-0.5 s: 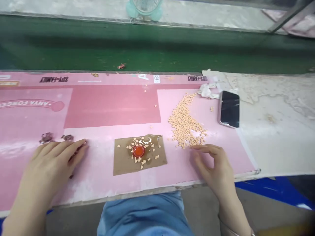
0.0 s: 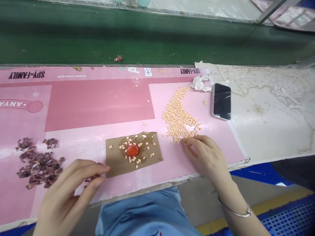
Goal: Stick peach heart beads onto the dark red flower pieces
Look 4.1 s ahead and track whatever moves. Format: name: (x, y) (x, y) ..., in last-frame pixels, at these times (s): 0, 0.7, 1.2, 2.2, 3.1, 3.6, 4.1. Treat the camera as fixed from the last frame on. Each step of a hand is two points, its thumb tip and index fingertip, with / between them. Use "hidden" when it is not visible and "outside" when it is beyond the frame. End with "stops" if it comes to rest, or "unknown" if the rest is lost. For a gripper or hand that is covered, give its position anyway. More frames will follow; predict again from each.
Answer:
dark red flower piece: (94, 176) (114, 186) (126, 192) (117, 195) (116, 181) (116, 174) (113, 177)
peach heart bead: hidden hidden (128, 184) (113, 191) (120, 188) (139, 152) (137, 151)
left hand: (99, 176)/(107, 177) (137, 182)/(143, 183) (126, 182)/(130, 186) (113, 187)/(117, 189) (116, 189)/(121, 192) (105, 181)/(116, 174) (108, 179)/(103, 171)
right hand: (186, 141)/(184, 144) (147, 179)/(150, 199) (141, 185)/(131, 183) (122, 190)/(110, 189) (123, 182)/(119, 193) (143, 149)/(137, 156) (140, 150)/(136, 156)

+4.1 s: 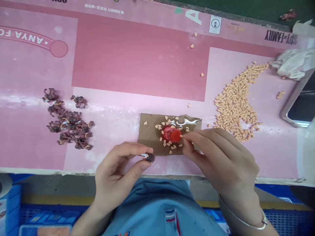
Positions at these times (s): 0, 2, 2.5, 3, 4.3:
dark red flower piece: (149, 157) outside outside stops
dark red flower piece: hidden hidden hidden (88, 112) (176, 182)
left hand: (148, 160)/(146, 151) outside (85, 90)/(82, 93) (98, 112)/(93, 113) (180, 171)/(190, 182)

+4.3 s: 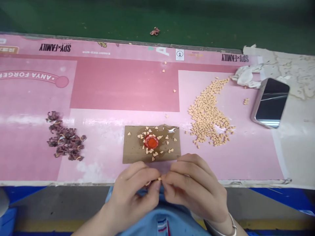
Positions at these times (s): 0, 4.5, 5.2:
dark red flower piece: (149, 184) (136, 37) (136, 37)
peach heart bead: hidden (195, 149) (155, 174)
right hand: (166, 173)/(163, 183) (197, 149)/(195, 153) (158, 171)/(156, 176)

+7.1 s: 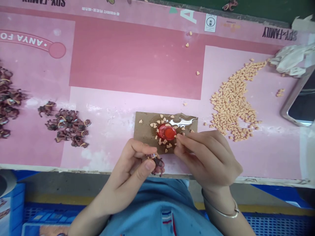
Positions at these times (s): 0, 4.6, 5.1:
left hand: (151, 159)/(154, 154) (187, 233)/(181, 169) (27, 1)/outside

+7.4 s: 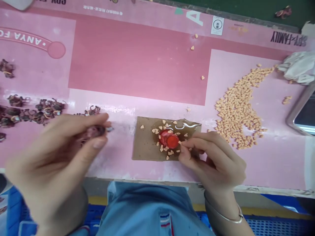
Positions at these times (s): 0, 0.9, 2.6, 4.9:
dark red flower piece: (96, 131) (160, 168) hidden outside
peach heart bead: (180, 142) (176, 174) hidden hidden
left hand: (109, 137)/(104, 116) (149, 168)/(162, 179) unknown
right hand: (183, 140)/(180, 148) (182, 164)/(183, 182) (219, 137)/(213, 138) (182, 144)/(180, 154)

